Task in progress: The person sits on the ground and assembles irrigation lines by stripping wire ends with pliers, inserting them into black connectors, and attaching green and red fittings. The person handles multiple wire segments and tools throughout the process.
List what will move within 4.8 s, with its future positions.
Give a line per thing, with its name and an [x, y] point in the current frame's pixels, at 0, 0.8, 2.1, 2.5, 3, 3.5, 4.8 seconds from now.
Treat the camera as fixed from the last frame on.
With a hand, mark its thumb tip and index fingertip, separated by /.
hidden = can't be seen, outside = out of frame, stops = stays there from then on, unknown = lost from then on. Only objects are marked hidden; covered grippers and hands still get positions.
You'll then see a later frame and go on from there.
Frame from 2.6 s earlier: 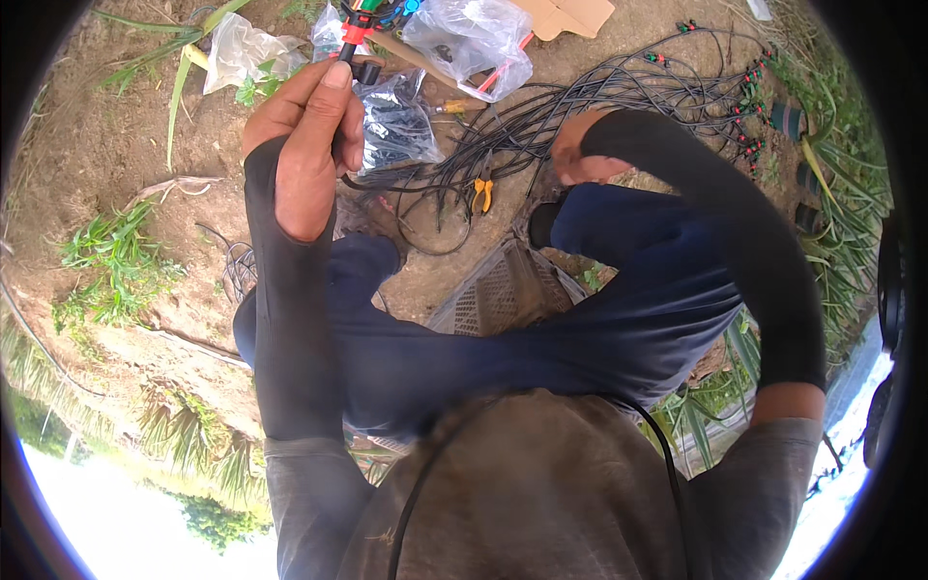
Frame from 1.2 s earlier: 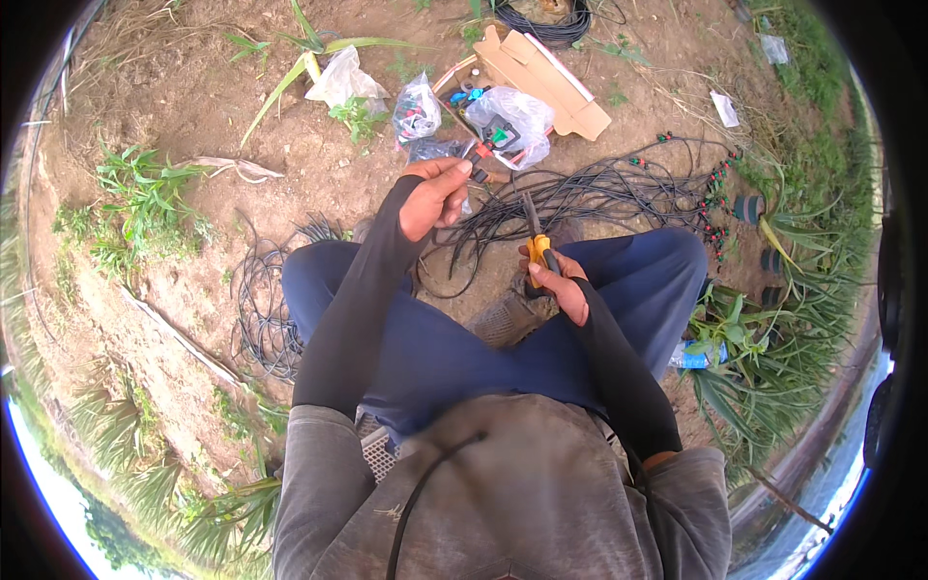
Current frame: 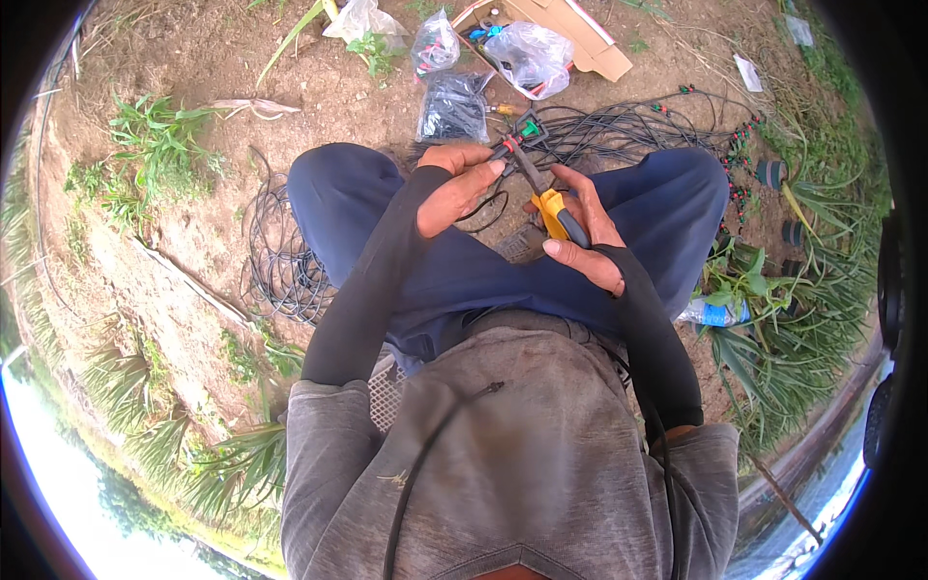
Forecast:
yellow-handled pliers: [551, 207] [554, 239] [556, 228] [574, 207] [631, 156] [704, 133] [765, 186]
black tube with red and green sprinkler fitting: [503, 149] [528, 181] [537, 169] [498, 140] [544, 137] [603, 138] [736, 183]
left hand: [499, 165]/[511, 172] [523, 189]/[522, 185] [534, 177]/[532, 185] [493, 149]/[510, 157] [535, 154]/[553, 146] [570, 171]/[574, 157] [520, 147]/[516, 136]
right hand: [551, 242]/[549, 179] [562, 294]/[546, 208] [564, 282]/[551, 198] [568, 255]/[574, 180] [569, 165]/[591, 146] [622, 143]/[646, 130] [748, 178]/[751, 186]

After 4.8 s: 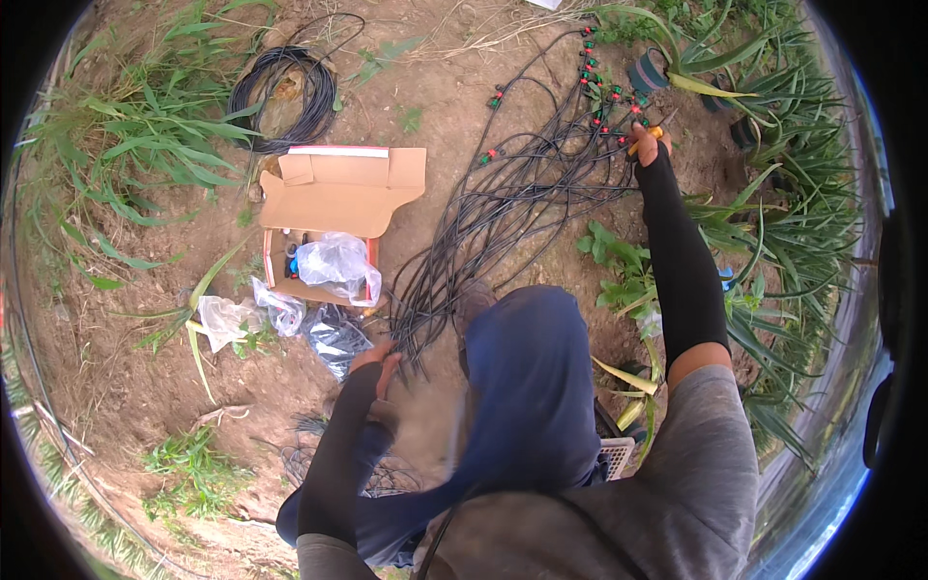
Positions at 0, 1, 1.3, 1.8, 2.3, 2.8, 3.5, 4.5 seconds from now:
plain black tube segment: hidden hidden hidden hidden hidden hidden [370, 454] [216, 576]
left hand: [397, 359]/[390, 343] [292, 400]/[281, 382] [266, 386]/[257, 375] [329, 416]/[336, 415] [348, 397]/[352, 388] [230, 436]/[233, 428] [382, 459]/[370, 452] outside
right hand: [633, 125]/[643, 126] [515, 228]/[510, 225] [403, 288]/[397, 285] [371, 255]/[365, 256] [378, 238]/[378, 233] [389, 265]/[390, 258] [457, 370]/[456, 359] [408, 452]/[401, 443]

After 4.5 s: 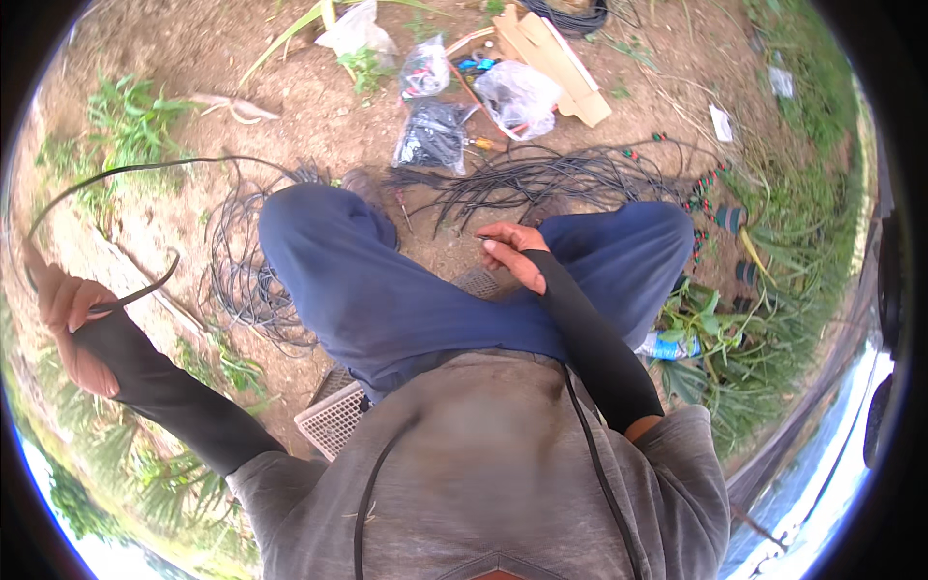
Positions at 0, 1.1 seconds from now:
plain black tube segment: [109, 173] [333, 188]
left hand: [53, 307]/[42, 243] [213, 176]/[227, 163]
right hand: [490, 245]/[481, 235] [569, 276]/[546, 284]

